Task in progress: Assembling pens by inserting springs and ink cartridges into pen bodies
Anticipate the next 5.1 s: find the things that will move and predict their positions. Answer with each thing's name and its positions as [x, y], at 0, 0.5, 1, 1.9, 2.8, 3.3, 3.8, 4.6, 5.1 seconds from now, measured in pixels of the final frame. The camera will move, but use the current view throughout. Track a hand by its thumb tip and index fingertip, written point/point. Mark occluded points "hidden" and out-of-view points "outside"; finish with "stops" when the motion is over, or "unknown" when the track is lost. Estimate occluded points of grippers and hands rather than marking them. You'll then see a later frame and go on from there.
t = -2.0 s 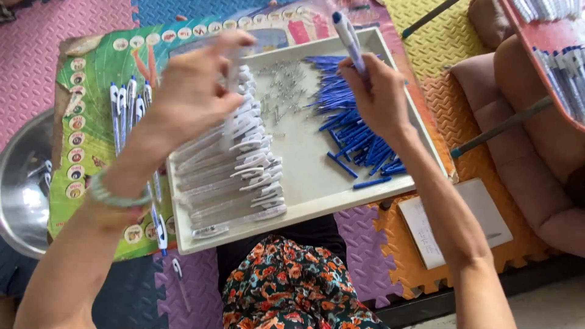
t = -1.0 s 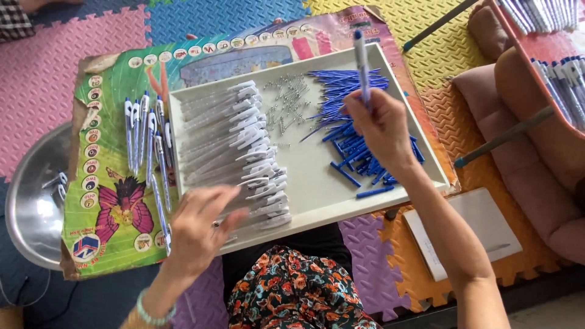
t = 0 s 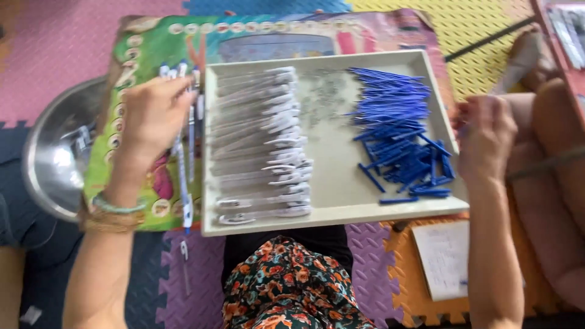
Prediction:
blue and white click pen: [507, 78] [437, 173] [341, 303] [382, 145] [348, 185] [389, 106] [347, 112] [380, 98] [424, 110]
clear pen with white clip: [167, 89] [164, 77] [160, 64] [297, 141] [299, 145] [304, 158] [310, 168] [307, 165] [293, 146]
left hand: [194, 94]/[198, 75] [158, 104]/[154, 103] [170, 81]/[170, 73] [302, 158]/[308, 125] [307, 156]/[305, 125] [310, 166]/[325, 137] [309, 178]/[332, 139] [301, 172]/[333, 149] [289, 150]/[311, 131]
right hand: [480, 100]/[470, 103] [420, 276]/[417, 293] [392, 295]/[390, 298] [324, 137]/[325, 127] [307, 151]/[305, 156] [338, 121]/[329, 117] [343, 121]/[350, 139] [376, 125]/[387, 154] [413, 126]/[410, 119]

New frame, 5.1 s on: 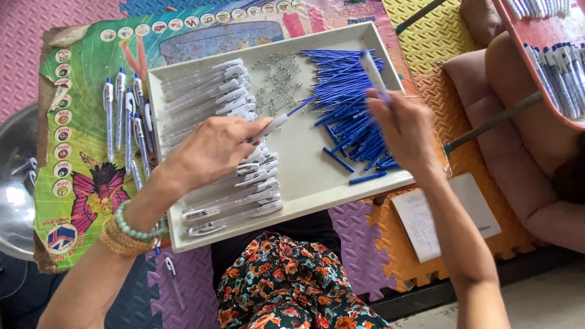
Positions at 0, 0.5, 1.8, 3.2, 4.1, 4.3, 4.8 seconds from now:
blue and white click pen: [378, 82] [389, 38] [281, 157] [355, 128] [317, 132] [317, 130] [293, 205]
clear pen with white clip: [251, 142] [231, 99] [205, 188] hidden hidden hidden hidden
clear pen with white clip: [109, 119] [109, 119] [109, 119] [203, 126] [251, 154] [253, 152] [256, 151]
left hand: [250, 147]/[269, 122] [246, 96]/[238, 106] [216, 197]/[177, 179] [202, 137]/[212, 131] [251, 164]/[258, 131] [255, 163]/[257, 130] [264, 159]/[260, 127]
right hand: [370, 101]/[367, 93] [374, 63]/[370, 79] [289, 161]/[280, 151] [302, 128]/[294, 131] [266, 144]/[267, 136] [265, 142]/[269, 137] [260, 161]/[259, 162]

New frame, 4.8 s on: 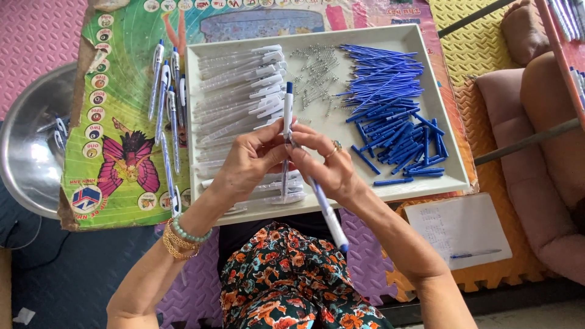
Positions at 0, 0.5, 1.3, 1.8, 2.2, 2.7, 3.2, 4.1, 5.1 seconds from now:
blue and white click pen: [320, 196] [390, 74] [445, 80] [426, 45] [413, 45] [402, 58] [291, 132] [292, 104] [384, 87]
clear pen with white clip: [286, 139] [293, 145] [294, 164] [285, 130] [282, 69] [260, 88] [244, 148] [244, 148] hidden
clear pen with white clip: [155, 80] [155, 80] [155, 80] [155, 80] [155, 80] [155, 80] [155, 80] [155, 80] [272, 108]
left hand: [296, 146]/[295, 114] [295, 155]/[303, 124] [288, 177]/[303, 144] [285, 147]/[305, 120] [286, 87]/[281, 81] [265, 101]/[257, 86] [204, 131]/[188, 116] [157, 104]/[152, 93] [270, 118]/[281, 95]
right hand: [293, 148]/[292, 149] [343, 90]/[324, 91] [426, 102]/[424, 124] [400, 61]/[394, 78] [398, 64]/[399, 76] [388, 87]/[382, 88] [296, 147]/[298, 131] [297, 119]/[301, 115] [359, 90]/[352, 96]

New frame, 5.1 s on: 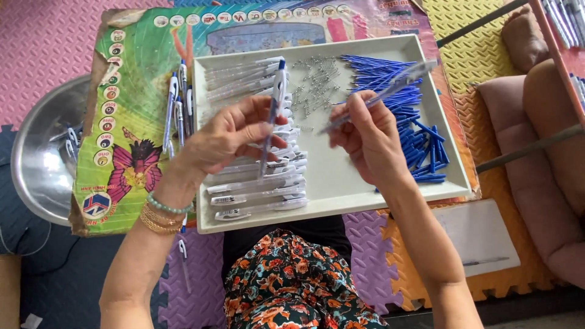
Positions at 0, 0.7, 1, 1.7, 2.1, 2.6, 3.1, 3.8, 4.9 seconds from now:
blue and white click pen: [379, 96] [365, 110] [369, 111] [369, 116] [330, 186] [365, 78] [468, 79] [408, 64] [436, 52]
clear pen with white clip: [272, 117] [291, 135] [294, 134] [293, 136] [296, 132] [303, 150] [292, 155] [299, 118] [271, 83]
thin blue ink cartridge: hidden hidden hidden hidden hidden hidden [329, 114] [353, 92] hidden
left hand: [271, 127]/[281, 105] [291, 135]/[307, 115] [294, 137]/[309, 116] [295, 139]/[306, 115] [302, 134]/[307, 112] [306, 156]/[320, 134] [294, 160]/[308, 137] [304, 121]/[323, 107] [270, 88]/[291, 34]
right hand: [356, 99]/[349, 105] [312, 118]/[316, 110] [317, 116]/[320, 109] [312, 118]/[319, 113] [304, 138]/[307, 143] [329, 104]/[326, 110] [434, 91]/[434, 115] [378, 82]/[373, 88] [410, 72]/[419, 65]

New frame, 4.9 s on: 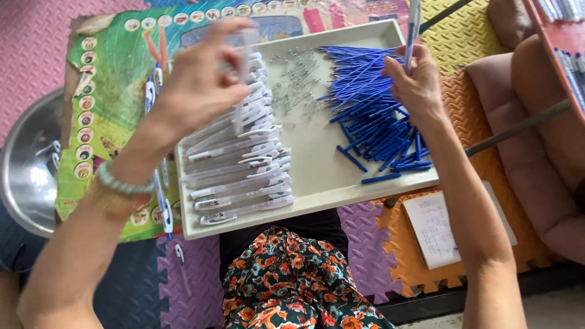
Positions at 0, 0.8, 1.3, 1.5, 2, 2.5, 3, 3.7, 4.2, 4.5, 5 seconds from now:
blue and white click pen: [411, 37] [262, 132] [313, 106] [345, 101] [319, 116] [317, 121] [305, 175] [346, 86] [315, 93] [311, 116] [315, 116]
clear pen with white clip: [243, 82] [235, 154] [235, 154] [235, 154] hidden hidden hidden hidden hidden hidden hidden
clear pen with white clip: [149, 111] [149, 111] [146, 114] [128, 104] [234, 137] [245, 139] [249, 135] [262, 146] [272, 156] [274, 158] [273, 161]
left hand: [241, 89]/[256, 30] [201, 126]/[203, 105] [152, 123]/[147, 115] [133, 109]/[131, 106] [239, 142]/[243, 121] [251, 145]/[256, 124] [259, 137]/[258, 118] [265, 150]/[274, 134] [274, 164]/[287, 139] [275, 164]/[289, 140] [277, 167]/[291, 145]
right hand: [387, 60]/[396, 52] [269, 146]/[260, 124] [302, 122]/[295, 131] [325, 112]/[315, 123] [271, 121]/[273, 115] [267, 127]/[270, 121] [267, 134]/[275, 131] [301, 89]/[286, 101] [291, 110]/[294, 118] [299, 121]/[308, 122] [309, 122]/[324, 120]

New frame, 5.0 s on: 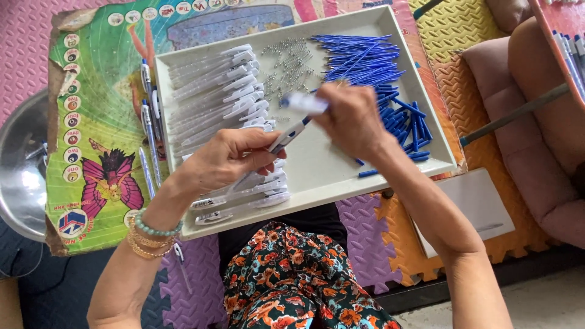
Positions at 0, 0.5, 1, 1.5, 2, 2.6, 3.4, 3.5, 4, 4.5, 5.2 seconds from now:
blue and white click pen: [313, 105] [388, 56] [361, 84] [351, 93] [394, 77] [320, 125] [367, 66] [362, 71] [355, 89] [309, 132] [288, 131]
clear pen with white clip: [270, 154] [252, 137] [259, 82] [272, 63] [290, 124] [249, 112] [250, 111] [248, 101] [255, 108] [203, 139] [223, 155]
left hand: [274, 159]/[289, 135] [263, 142]/[277, 119] [284, 109]/[281, 99] [307, 88]/[294, 93] [296, 142]/[301, 148] [263, 121]/[271, 131] [258, 117]/[260, 117] [261, 107]/[265, 117] [260, 116]/[270, 116] [224, 150]/[197, 110] [210, 168]/[203, 154]
right hand: [306, 111]/[322, 109] [379, 64]/[388, 59] [338, 103]/[323, 104] [330, 105]/[315, 114] [368, 85]/[350, 82] [317, 146]/[309, 139] [369, 78]/[370, 64] [347, 98]/[341, 87] [345, 109]/[339, 97] [302, 155]/[292, 145] [289, 150]/[290, 144]

